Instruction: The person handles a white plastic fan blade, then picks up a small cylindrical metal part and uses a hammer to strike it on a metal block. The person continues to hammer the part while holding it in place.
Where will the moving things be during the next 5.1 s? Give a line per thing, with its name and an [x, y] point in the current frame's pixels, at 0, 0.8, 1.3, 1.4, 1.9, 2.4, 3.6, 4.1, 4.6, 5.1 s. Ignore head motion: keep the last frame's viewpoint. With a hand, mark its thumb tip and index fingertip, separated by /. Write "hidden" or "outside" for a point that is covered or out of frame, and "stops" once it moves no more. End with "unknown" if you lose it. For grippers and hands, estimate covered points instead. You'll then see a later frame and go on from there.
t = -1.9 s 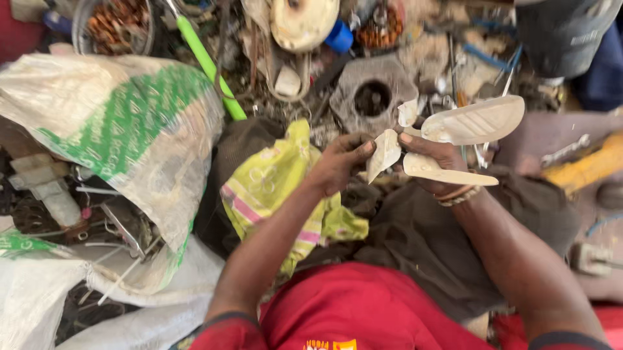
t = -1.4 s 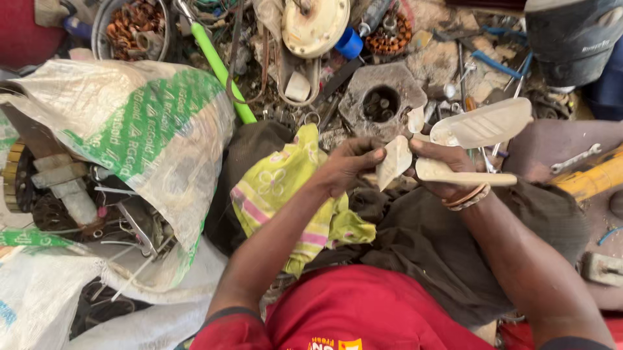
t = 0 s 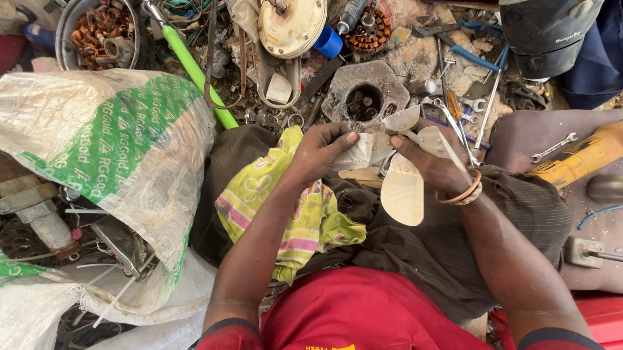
white fan blade assembly: [401, 156] [402, 142] [404, 137] [407, 136] [406, 132] [419, 128] [380, 159] [416, 137] [417, 118] [367, 119]
broken white blade piece: hidden hidden hidden hidden hidden hidden [337, 126] [353, 139] [284, 88] [275, 57]
left hand: [355, 136]/[357, 144] [368, 140]/[360, 139] [350, 129]/[347, 127] [353, 124]/[350, 132] [347, 135]/[349, 119] [349, 166]/[362, 121] [346, 116]/[339, 104] [350, 128]/[355, 128] [314, 98]/[298, 88] [347, 131]/[340, 106]
right hand: [392, 144]/[390, 130] [404, 123]/[403, 109] [405, 128]/[405, 122] [409, 130]/[398, 132] [404, 133]/[401, 125] [411, 123]/[414, 107] [392, 142]/[383, 131] [401, 126]/[396, 116] [404, 115]/[412, 113] [407, 145]/[403, 100]

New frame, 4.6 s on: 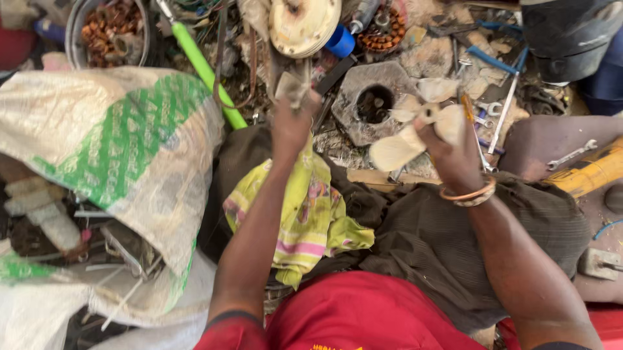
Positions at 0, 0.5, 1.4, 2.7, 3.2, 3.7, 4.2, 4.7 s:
white fan blade assembly: [426, 122] [375, 122] [403, 166] [400, 126] [408, 155] [412, 155] [417, 162] [417, 189]
broken white blade piece: [291, 88] [282, 57] [282, 57] [282, 57] hidden hidden hidden hidden
left hand: [321, 99]/[305, 88] [355, 134]/[348, 108] [357, 139]/[362, 130] [369, 145]/[378, 128] [366, 130]/[368, 119] [374, 142]/[379, 129] [371, 164]/[366, 145] [369, 180]/[380, 175]
right hand: [413, 118]/[421, 116] [416, 149]/[413, 103] [409, 161]/[401, 140] [410, 134]/[414, 112] [416, 148]/[415, 132] [429, 155]/[422, 134] [426, 158]/[424, 142] [434, 171]/[419, 155]

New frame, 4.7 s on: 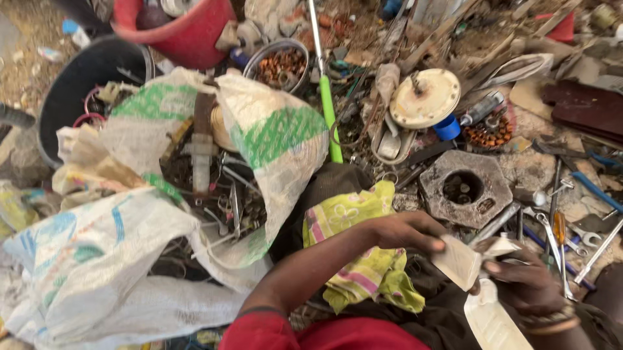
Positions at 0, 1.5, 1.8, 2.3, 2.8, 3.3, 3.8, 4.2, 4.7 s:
white fan blade assembly: [484, 272] [469, 235] [467, 226] [478, 240] [470, 243] [488, 261] [497, 242] [498, 229] [509, 220]
broken white blade piece: hidden hidden hidden [451, 210] [440, 211] [432, 213] [426, 215] [396, 142] [396, 142]
left hand: [440, 241]/[449, 245] [434, 202]/[443, 210] [446, 218]/[444, 208] [438, 225]/[455, 197] [437, 223]/[441, 200] [436, 242]/[440, 238] [422, 213]/[422, 212] [420, 177]/[404, 166] [461, 219]/[462, 201]
right hand: [505, 263]/[492, 244] [483, 231]/[479, 222] [476, 231]/[482, 214] [481, 235]/[478, 225] [476, 238]/[475, 221] [483, 249]/[475, 234] [507, 232]/[509, 215] [502, 219]/[504, 205] [501, 219]/[503, 212]

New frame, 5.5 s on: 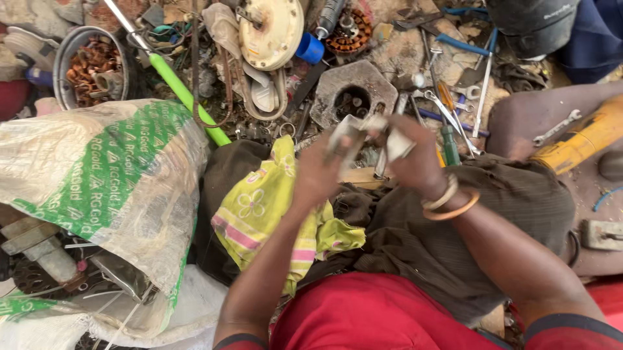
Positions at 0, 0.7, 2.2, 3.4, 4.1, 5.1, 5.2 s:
white fan blade assembly: [375, 133] [398, 143] [383, 124] [390, 122] [392, 131] [408, 106] [397, 109]
broken white blade piece: [344, 138] [349, 161] [353, 142] [340, 138] [347, 140] [284, 107] [272, 97]
left hand: [351, 144]/[337, 127] [354, 163]/[359, 158] [350, 147]/[346, 143] [343, 152]/[339, 131] [346, 151]/[344, 136] [275, 97]/[265, 94] [263, 83]/[246, 79]
right hand: [378, 136]/[380, 119] [387, 150]/[383, 140] [380, 129]/[378, 113] [378, 132]/[373, 125] [390, 133]/[382, 130] [397, 118]/[399, 102] [393, 122]/[390, 101]

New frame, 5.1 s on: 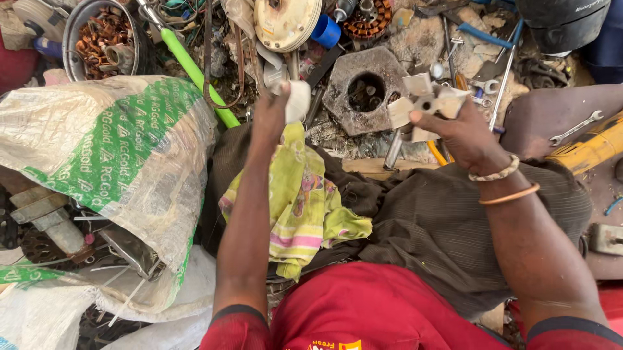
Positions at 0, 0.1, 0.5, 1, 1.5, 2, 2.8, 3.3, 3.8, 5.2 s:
white fan blade assembly: [425, 106] [414, 108] [384, 122] [371, 145] [93, 209] [46, 213] hidden hidden hidden hidden
bunch of broken white blade pieces: [275, 76] [275, 76] [275, 76] [275, 76] [275, 76] [275, 76] [275, 76] [387, 117] [381, 116] [380, 117]
broken white blade piece: [296, 101] [284, 90] [279, 85] [279, 85] [279, 85] [279, 85] [279, 85] hidden hidden hidden
left hand: [289, 90]/[279, 87] [279, 75]/[260, 70] [369, 143]/[360, 132] [334, 151]/[344, 142] [67, 229]/[49, 231] [203, 157]/[193, 150] [277, 79]/[279, 76] [274, 81]/[276, 71] [281, 96]/[269, 72] [282, 86]/[278, 77]
right hand: [414, 118]/[416, 102] [409, 121]/[408, 100] [386, 136]/[385, 116] [403, 157]/[382, 131] [383, 167]/[372, 144] [379, 162]/[369, 144] [375, 141]/[376, 119] [389, 120]/[393, 119] [384, 120]/[387, 109] [389, 111]/[391, 91]

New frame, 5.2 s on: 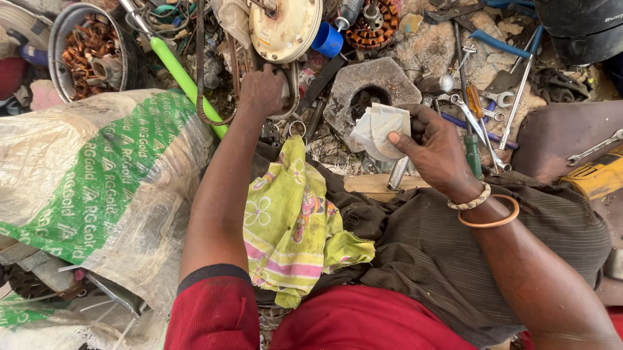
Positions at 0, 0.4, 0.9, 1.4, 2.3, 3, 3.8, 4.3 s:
bunch of broken white blade pieces: [382, 131] [378, 131] [385, 114] [384, 115] [387, 110] [385, 121] [383, 110] [387, 111]
left hand: [278, 94]/[275, 84] [277, 91]/[273, 96] [315, 91]/[310, 92] [388, 131]/[364, 106] [374, 123]/[374, 123] [375, 129]/[375, 125] [369, 128]/[366, 116] [391, 142]/[385, 130]
right hand: [390, 136]/[394, 113] [386, 139]/[389, 117] [395, 130]/[397, 116] [397, 138]/[405, 113] [407, 130]/[413, 107] [420, 132]/[426, 113] [421, 128]/[437, 111] [407, 139]/[425, 111]

